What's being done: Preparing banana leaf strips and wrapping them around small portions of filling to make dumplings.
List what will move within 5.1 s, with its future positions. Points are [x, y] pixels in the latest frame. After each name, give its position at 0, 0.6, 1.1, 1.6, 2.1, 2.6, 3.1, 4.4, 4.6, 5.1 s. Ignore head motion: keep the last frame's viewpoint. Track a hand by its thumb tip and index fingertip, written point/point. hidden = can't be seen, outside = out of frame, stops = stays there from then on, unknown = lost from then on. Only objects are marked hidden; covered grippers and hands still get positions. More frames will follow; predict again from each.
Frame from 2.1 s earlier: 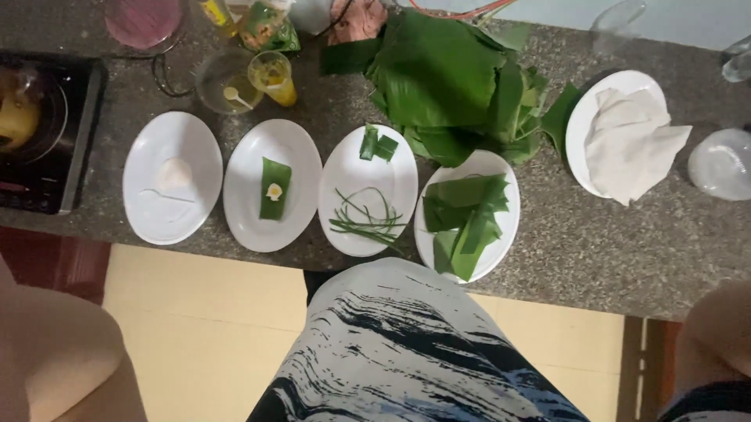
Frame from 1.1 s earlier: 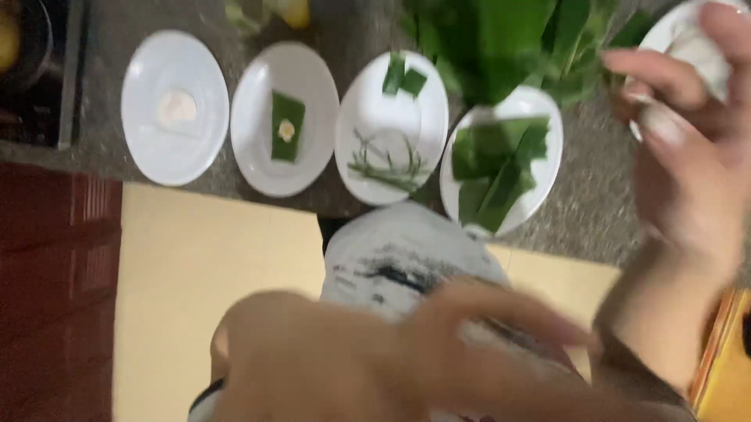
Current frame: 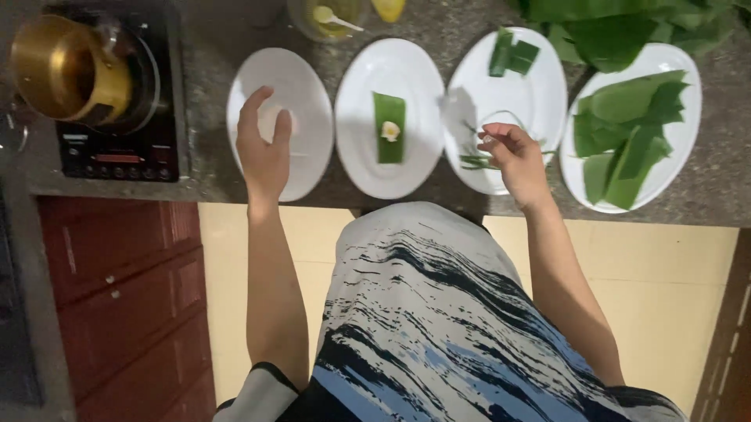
banana leaf strip with dough filling: [390, 128] [390, 128] [390, 128] [390, 128] [390, 128] [390, 128] [390, 128] [366, 125] stops
left hand: [280, 110]/[267, 86] [51, 241]/[9, 158] [36, 168]/[29, 75] [80, 52]/outside [244, 131]/[242, 114] [333, 155]/[340, 143] [340, 142]/[356, 128] [350, 130]/[351, 131] [350, 130]/[350, 132] [352, 123]/[351, 121]
right hand: [485, 142]/[486, 130] [376, 166]/[380, 155] [396, 182]/[405, 172] [428, 205]/[431, 195] [411, 171]/[417, 159] [378, 153]/[380, 144] [373, 137]/[374, 132] [369, 148]/[373, 132] [364, 156]/[372, 132] [374, 125]/[381, 131]

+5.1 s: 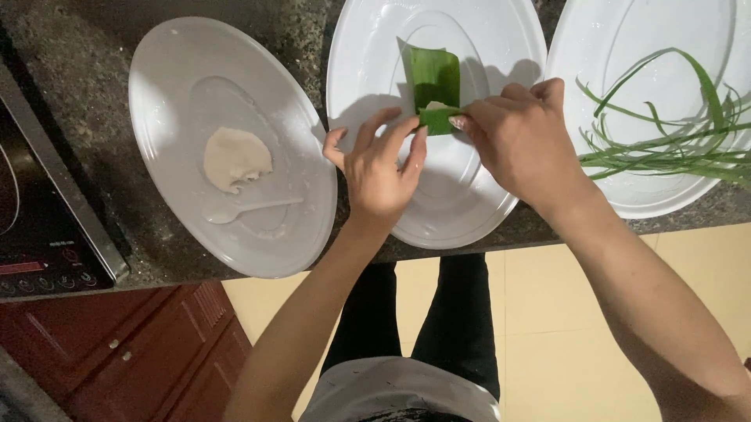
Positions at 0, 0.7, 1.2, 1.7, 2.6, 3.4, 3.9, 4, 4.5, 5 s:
banana leaf strip with dough filling: [437, 100] [434, 94] [435, 92] [433, 104] [430, 109] [425, 124] [420, 129] [419, 129] [425, 138] [433, 136]
left hand: [422, 130]/[418, 126] [405, 124]/[429, 110] [422, 107]/[411, 84] [415, 148]/[393, 114] [414, 114]/[430, 57] [406, 101]/[416, 101] [379, 115]/[399, 120] [386, 128]/[401, 118] [422, 143]/[405, 100] [414, 132]/[409, 112]
right hand: [462, 119]/[474, 127] [449, 108]/[467, 79] [448, 112]/[465, 54] [454, 120]/[461, 94] [453, 118]/[451, 64] [449, 116]/[443, 97] [445, 119]/[430, 118] [439, 130]/[430, 121] [434, 132]/[428, 118] [447, 116]/[450, 119]

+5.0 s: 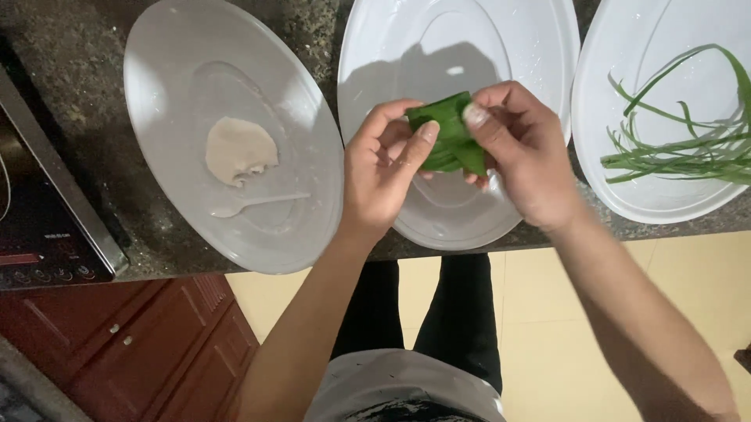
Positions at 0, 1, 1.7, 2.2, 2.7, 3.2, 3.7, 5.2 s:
banana leaf strip with dough filling: [447, 134] [451, 117] [463, 144] [473, 173] [483, 185] [490, 172] [502, 168] [490, 167]
left hand: [432, 134]/[425, 111] [452, 132]/[443, 109] [455, 140]/[459, 125] [454, 157]/[462, 149] [470, 157]/[473, 157] [468, 156]/[476, 118] [480, 174]/[490, 156] [476, 163]/[482, 152]
right hand: [468, 117]/[469, 119] [488, 123]/[489, 119] [483, 137]/[492, 105] [494, 154]/[492, 144] [505, 154]/[490, 156] [500, 146]/[507, 125] [506, 141]/[509, 111] [497, 170]/[496, 138]

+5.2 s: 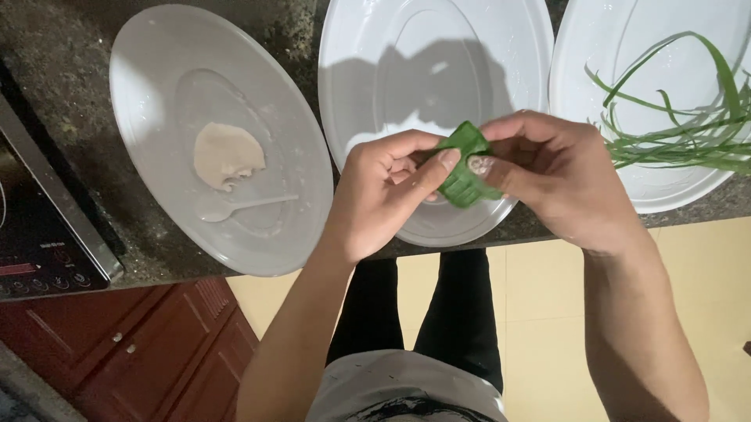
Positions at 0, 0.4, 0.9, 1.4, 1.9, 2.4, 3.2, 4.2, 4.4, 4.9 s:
banana leaf strip with dough filling: [467, 164] [453, 121] [444, 120] [446, 114] [429, 113] [424, 114] [431, 115] [448, 122] stops
left hand: [451, 161]/[460, 150] [427, 140]/[423, 116] [446, 140]/[416, 108] [413, 125]/[402, 89] [367, 98]/[378, 70] [365, 90]/[385, 75] [394, 97]/[402, 81] [416, 104]/[423, 99] [402, 98]/[411, 103] [410, 104]/[415, 106]
right hand: [475, 167]/[473, 135] [456, 135]/[460, 119] [465, 114]/[469, 110] [492, 105]/[485, 92] [486, 108]/[476, 85] [483, 102]/[470, 79] [480, 102]/[462, 86] [460, 151]/[459, 141] [476, 141]/[448, 153] [482, 162]/[421, 151]

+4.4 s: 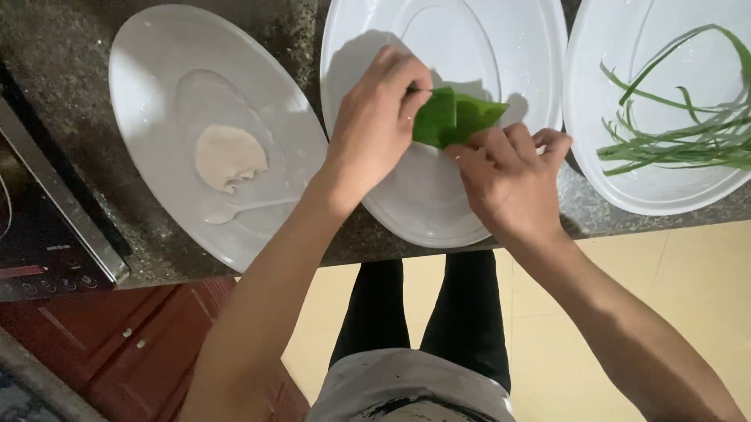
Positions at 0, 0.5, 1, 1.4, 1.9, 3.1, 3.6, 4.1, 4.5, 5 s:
banana leaf strip with dough filling: [453, 117] [456, 120] [459, 104] [452, 101] [453, 51] [448, 61] [465, 59] [466, 62] [468, 65] [475, 70]
left hand: [407, 94]/[417, 99] [416, 100]/[421, 102] [399, 112]/[408, 94] [375, 120]/[387, 85] [378, 121]/[373, 87] [408, 139]/[412, 110] [420, 127]/[421, 113] [439, 74]/[421, 54] [432, 85]/[424, 61] [435, 111]/[437, 87]
right hand: [485, 138]/[455, 150] [491, 159]/[427, 148] [469, 165]/[425, 136] [463, 173]/[431, 147] [463, 151]/[456, 134] [438, 133]/[450, 131] [461, 125]/[472, 129] [491, 74]/[506, 94] [462, 110]/[449, 87] [467, 122]/[459, 89]

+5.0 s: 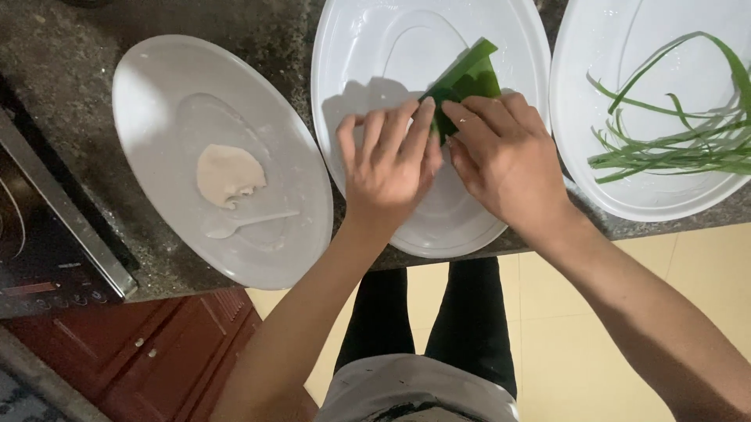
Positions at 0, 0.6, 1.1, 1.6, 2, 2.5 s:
banana leaf strip with dough filling: [464, 86] [448, 102] [446, 102] [443, 106] [440, 113] [447, 113]
left hand: [426, 128]/[427, 104] [413, 124]/[414, 139] [410, 125]/[408, 140] [408, 122]/[411, 138] [412, 116]/[421, 123] [414, 115]/[415, 133]
right hand: [459, 135]/[450, 104] [476, 107]/[453, 116] [478, 106]/[471, 119] [475, 117]/[456, 85] [479, 100]/[463, 106] [494, 100]/[477, 115]

